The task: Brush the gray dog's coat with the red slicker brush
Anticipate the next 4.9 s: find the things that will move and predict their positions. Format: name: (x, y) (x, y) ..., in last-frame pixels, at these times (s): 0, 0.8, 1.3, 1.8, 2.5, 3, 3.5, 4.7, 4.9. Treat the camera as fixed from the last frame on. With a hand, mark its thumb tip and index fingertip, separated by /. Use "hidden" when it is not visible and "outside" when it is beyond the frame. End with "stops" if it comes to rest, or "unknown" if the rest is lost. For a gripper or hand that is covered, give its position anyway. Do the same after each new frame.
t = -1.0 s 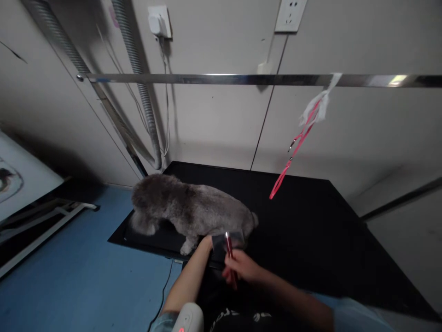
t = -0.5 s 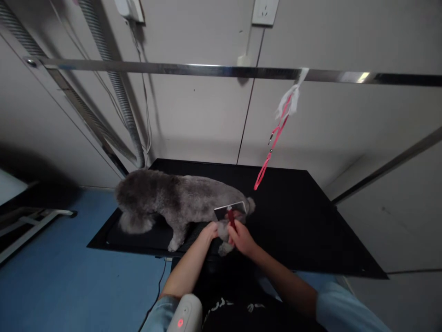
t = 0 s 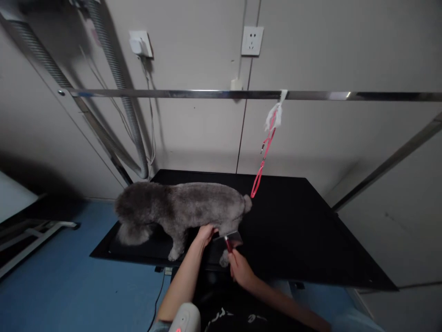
red slicker brush: (229, 243) (232, 248) (240, 241) (240, 240) (236, 254) (228, 259) (230, 209) (238, 209) (257, 236)
right hand: (226, 245)/(226, 253) (232, 251)/(232, 259) (234, 252)/(234, 256) (233, 253)/(233, 258) (239, 260)/(236, 270) (232, 259)/(232, 270) (240, 222)/(239, 225) (254, 220)/(247, 223) (260, 232)/(258, 238)

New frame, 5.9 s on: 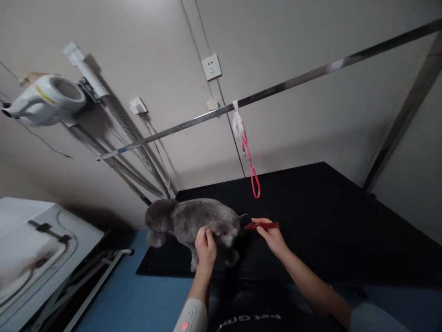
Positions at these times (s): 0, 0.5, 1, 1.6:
red slicker brush: (253, 224) (239, 210) (232, 235) (243, 216)
left hand: (210, 229)/(213, 232) (207, 229)/(209, 239) (203, 234)/(206, 243) (197, 215)/(205, 220)
right hand: (255, 225)/(255, 223) (245, 203)/(247, 203) (241, 209)/(242, 208) (258, 239)/(244, 217)

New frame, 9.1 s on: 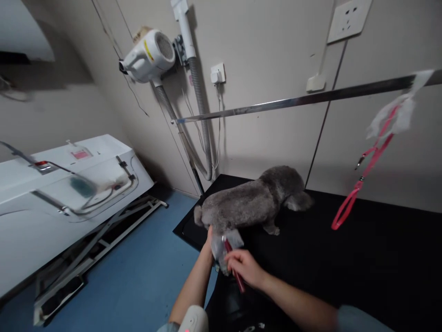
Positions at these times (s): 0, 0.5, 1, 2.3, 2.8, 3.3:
red slicker brush: (229, 250) (231, 246) (231, 274) (235, 212) (261, 229) (262, 222)
gray dog: (245, 203) (243, 201) (242, 196) (232, 196) (232, 199) (232, 202)
left hand: (217, 219)/(223, 222) (213, 215)/(224, 218) (210, 212)/(223, 211) (207, 221)/(215, 225) unknown
right hand: (226, 256)/(223, 257) (229, 253)/(228, 253) (237, 294)/(232, 294) (248, 219)/(245, 218) (262, 233)/(259, 234) (260, 232)/(261, 235)

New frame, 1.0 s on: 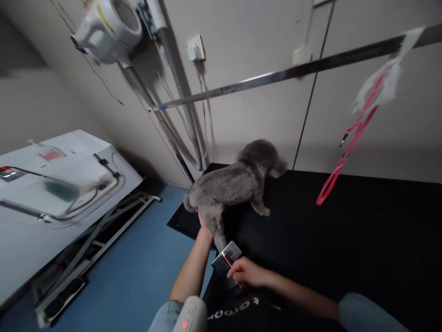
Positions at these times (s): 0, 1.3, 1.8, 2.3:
red slicker brush: (227, 259) (227, 201) (253, 214) (254, 207)
gray dog: (233, 184) (223, 185) (224, 188) (224, 191)
left hand: (202, 203)/(215, 201) (200, 212)/(208, 215) unknown
right hand: (233, 276)/(229, 276) (240, 206)/(237, 206) (254, 218)/(251, 219) (253, 217)/(254, 219)

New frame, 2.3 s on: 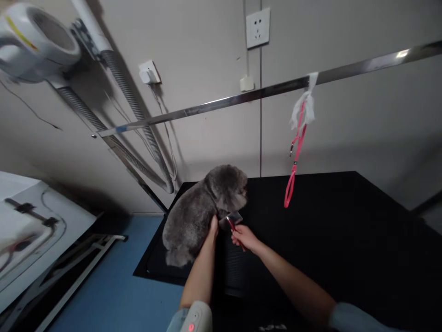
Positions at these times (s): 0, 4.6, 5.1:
red slicker brush: (232, 223) (253, 269) (274, 231)
gray dog: (199, 212) hidden (239, 241)
right hand: (232, 234)/(234, 237) (251, 222)/(249, 222) (274, 217)/(275, 222)

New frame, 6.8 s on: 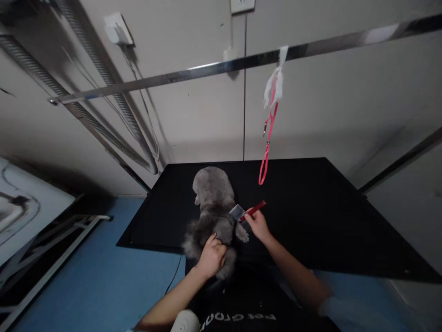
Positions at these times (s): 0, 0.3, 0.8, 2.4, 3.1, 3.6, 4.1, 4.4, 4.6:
red slicker brush: (243, 214) (231, 213) (229, 209) (256, 214) (237, 206) (224, 217) (213, 224) (208, 228) (206, 230)
left hand: (224, 251)/(227, 252) (195, 239)/(198, 232) (183, 224)/(187, 223) unknown
right hand: (242, 216)/(243, 213) (229, 214)/(230, 213) (223, 217)/(225, 215) (253, 214)/(253, 215) (228, 212)/(229, 212) (219, 221)/(221, 219) (215, 223)/(217, 221) (216, 222)/(219, 221) (219, 220)/(221, 219)

